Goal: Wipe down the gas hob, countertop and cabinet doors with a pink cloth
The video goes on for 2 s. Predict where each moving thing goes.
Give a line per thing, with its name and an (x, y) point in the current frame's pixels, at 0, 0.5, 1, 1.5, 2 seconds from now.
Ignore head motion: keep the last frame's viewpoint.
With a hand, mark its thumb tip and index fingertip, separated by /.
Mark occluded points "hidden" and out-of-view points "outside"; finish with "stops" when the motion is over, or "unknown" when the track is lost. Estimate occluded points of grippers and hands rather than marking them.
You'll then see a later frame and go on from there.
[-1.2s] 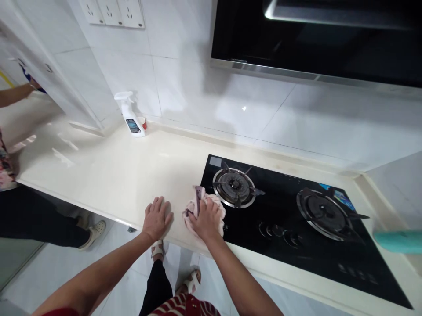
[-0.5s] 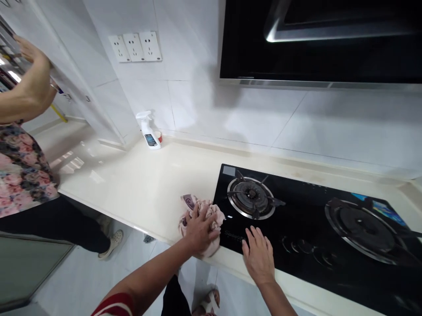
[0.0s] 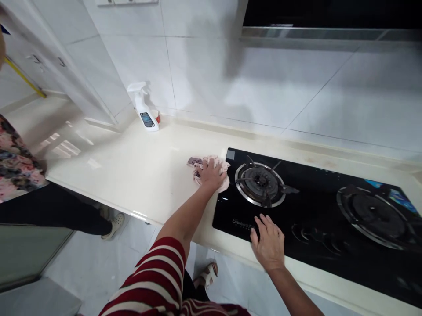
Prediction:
pink cloth: (210, 172) (206, 227) (177, 217) (136, 191) (202, 178)
left hand: (225, 174)/(222, 167) (226, 243)/(221, 227) (183, 229)/(181, 218) (151, 195)/(148, 187) (213, 193)/(217, 182)

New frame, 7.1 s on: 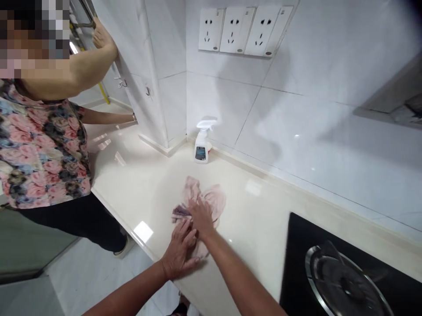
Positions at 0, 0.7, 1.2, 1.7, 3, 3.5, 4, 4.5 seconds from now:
pink cloth: (200, 213) (259, 223) (183, 234) (211, 285) (229, 277) (179, 275) outside (263, 220)
left hand: (199, 259)/(197, 231) (183, 256)/(183, 238) (166, 247)/(164, 229) (178, 236)/(177, 223) (171, 229)/(170, 226) stops
right hand: (187, 218)/(186, 209) (254, 211)/(259, 206) (163, 252)/(164, 233) outside/(190, 309) (240, 271)/(243, 251) (162, 289)/(162, 267) outside (265, 213)/(271, 208)

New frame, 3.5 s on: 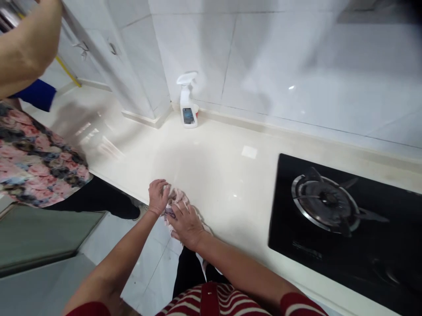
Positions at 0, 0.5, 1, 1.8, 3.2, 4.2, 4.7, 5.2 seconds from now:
pink cloth: (184, 219) (238, 238) (252, 165) (202, 206) (193, 150) (149, 196) (203, 234) (178, 212)
left hand: (168, 186)/(168, 185) (171, 187)/(171, 186) (169, 187)/(170, 185) (215, 220)/(211, 198) (202, 157)/(198, 147) (158, 197)/(144, 199) (217, 254)/(209, 239) (178, 221)/(171, 202)
right hand: (172, 231)/(169, 216) (241, 250)/(240, 239) (253, 158)/(259, 153) (251, 209)/(247, 200) (263, 214)/(262, 205) stops

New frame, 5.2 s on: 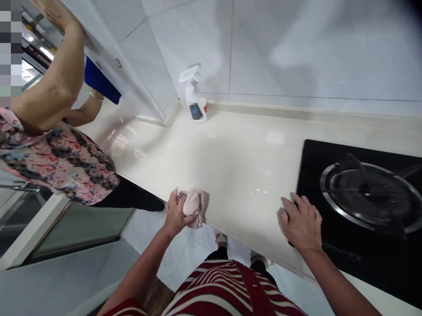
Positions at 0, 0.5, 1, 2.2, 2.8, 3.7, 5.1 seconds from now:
pink cloth: (193, 206) (216, 219) (269, 242) (380, 265) (334, 252) (384, 271) outside
left hand: (193, 215)/(185, 197) (214, 223)/(217, 213) (268, 247)/(275, 236) (296, 228)/(296, 215) (297, 229)/(304, 215) (327, 244)/(335, 232) outside
right hand: (282, 209)/(283, 200) (282, 206)/(282, 197) (352, 266)/(334, 254) (416, 264)/(398, 248) (333, 253)/(337, 238) (369, 289)/(375, 271) unknown

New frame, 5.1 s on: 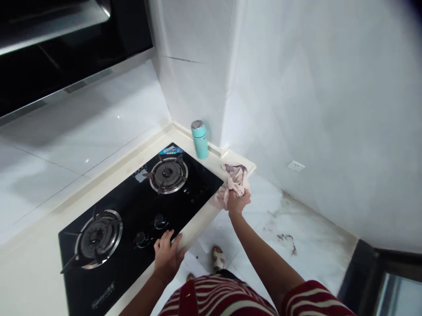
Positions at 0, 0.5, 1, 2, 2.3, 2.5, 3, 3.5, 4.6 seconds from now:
pink cloth: (233, 184) (208, 232) (163, 315) (371, 301) (344, 288) (304, 246) (244, 163) (234, 166) outside
left hand: (181, 248)/(181, 236) (178, 255)/(178, 241) (161, 303)/(164, 280) (344, 272)/(326, 254) (329, 264)/(316, 253) (289, 232)/(283, 222) (243, 179)/(232, 168) (235, 173)/(230, 169) outside

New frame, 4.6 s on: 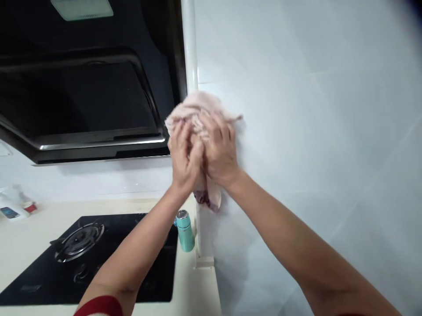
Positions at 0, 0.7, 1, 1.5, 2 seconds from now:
pink cloth: (201, 136) (244, 166) (256, 128) (286, 87) hidden
left hand: (199, 147)/(192, 123) (209, 191)/(206, 168) (215, 142)/(210, 120) (220, 144)/(219, 120) (225, 150)/(215, 121)
right hand: (193, 139)/(189, 127) (256, 151)/(249, 139) (247, 131)/(248, 112) (270, 90)/(288, 57) unknown

